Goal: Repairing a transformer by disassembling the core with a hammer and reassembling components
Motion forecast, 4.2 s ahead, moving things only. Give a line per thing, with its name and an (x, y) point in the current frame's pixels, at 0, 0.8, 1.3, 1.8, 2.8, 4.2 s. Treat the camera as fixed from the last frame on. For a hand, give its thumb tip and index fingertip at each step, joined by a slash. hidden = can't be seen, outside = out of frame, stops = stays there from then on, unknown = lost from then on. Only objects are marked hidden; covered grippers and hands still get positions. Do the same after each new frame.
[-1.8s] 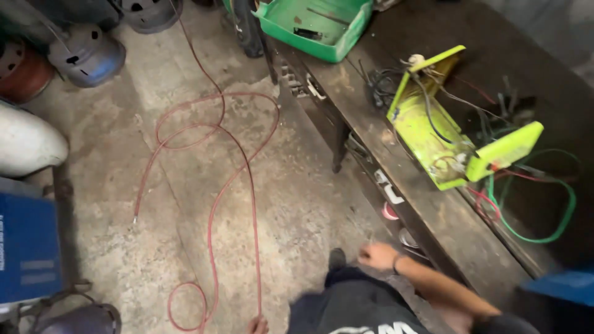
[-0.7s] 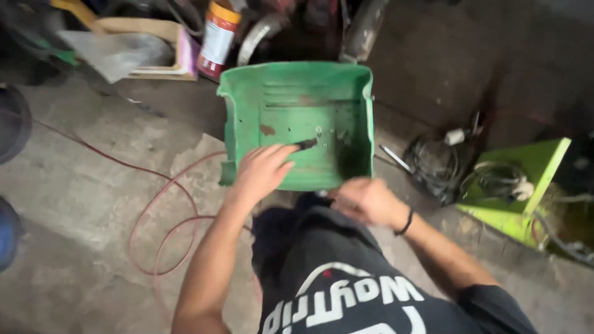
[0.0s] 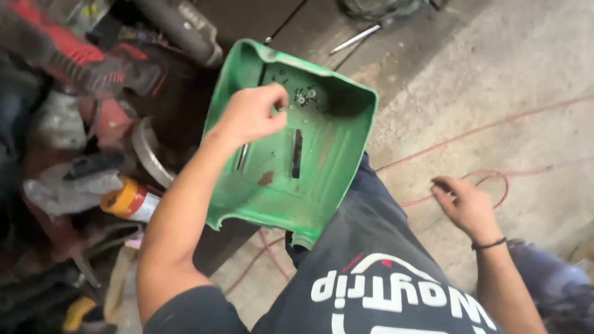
left hand: (279, 123)/(279, 117) (289, 81)/(281, 79) (269, 112)/(268, 110) (283, 133)/(278, 126) (296, 107)/(292, 109) (297, 100)/(297, 102)
right hand: (435, 198)/(436, 188) (434, 263)/(434, 255) (414, 262)/(413, 255) (416, 248)/(415, 240) (418, 250)/(418, 242) (419, 253)/(416, 246)

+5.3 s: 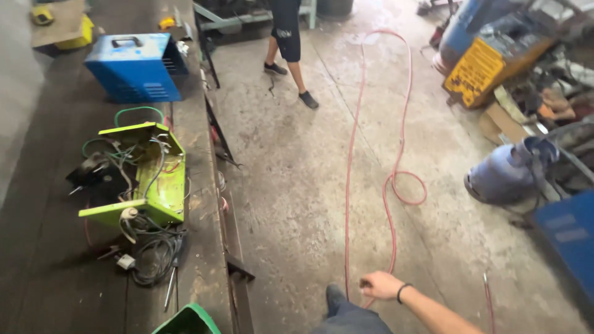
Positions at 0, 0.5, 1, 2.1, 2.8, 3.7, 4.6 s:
small metal nuts and washers: hidden hidden hidden (236, 72) (174, 25) (174, 25) hidden
right hand: (362, 294)/(361, 289) (369, 259)/(368, 256) (352, 229)/(353, 227) (284, 77)/(276, 74) (244, 37)/(241, 39) (216, 21)/(213, 25) (211, 15)/(209, 19)

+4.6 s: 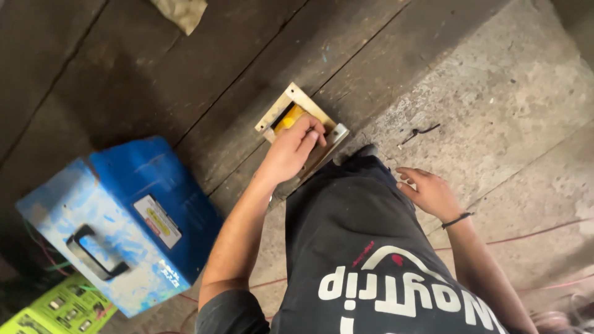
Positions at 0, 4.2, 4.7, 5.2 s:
right hand: (400, 187)/(398, 171) (365, 180)/(368, 171) (363, 180)/(367, 171) (423, 200)/(427, 181)

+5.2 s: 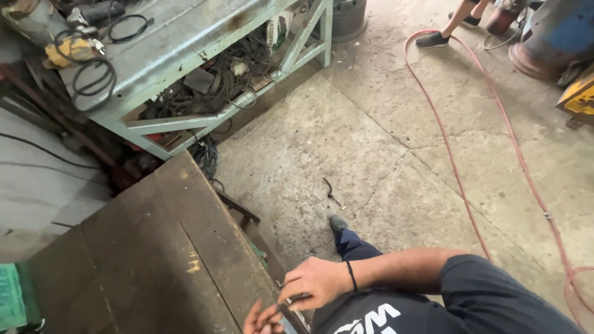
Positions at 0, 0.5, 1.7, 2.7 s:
left hand: (271, 319)/(261, 300) (322, 277)/(313, 253) outside (360, 226)/(364, 231)
right hand: (291, 309)/(280, 302) (328, 269)/(323, 267) outside outside

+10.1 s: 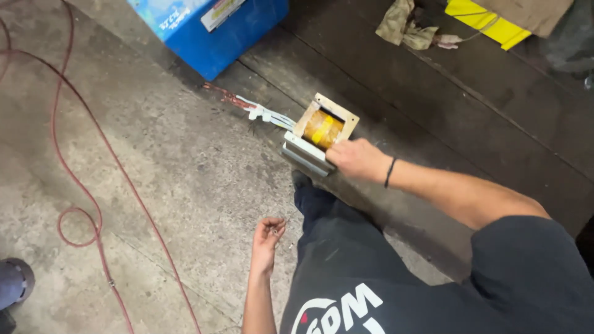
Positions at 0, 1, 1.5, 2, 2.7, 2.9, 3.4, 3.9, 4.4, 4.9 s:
transformer with yellow coil and metal brackets: (321, 133) (303, 128) (303, 130) (305, 131) (304, 130) (304, 129) (312, 132) stops
left hand: (281, 231)/(277, 221) (280, 149)/(270, 127) (278, 147)/(276, 132) (279, 149)/(276, 133) (279, 151)/(277, 133) (278, 150)/(276, 133) (283, 150)/(281, 133) (283, 149)/(282, 131) (279, 149)/(280, 132) (277, 149)/(279, 130)
right hand: (339, 162)/(337, 160) (287, 136)/(285, 131) (287, 139)/(294, 133) (288, 141)/(290, 135) (286, 140)/(290, 133) (287, 136)/(286, 134) (295, 140)/(292, 133) (299, 140)/(300, 131) (297, 139)/(289, 135) (296, 138)/(293, 134)

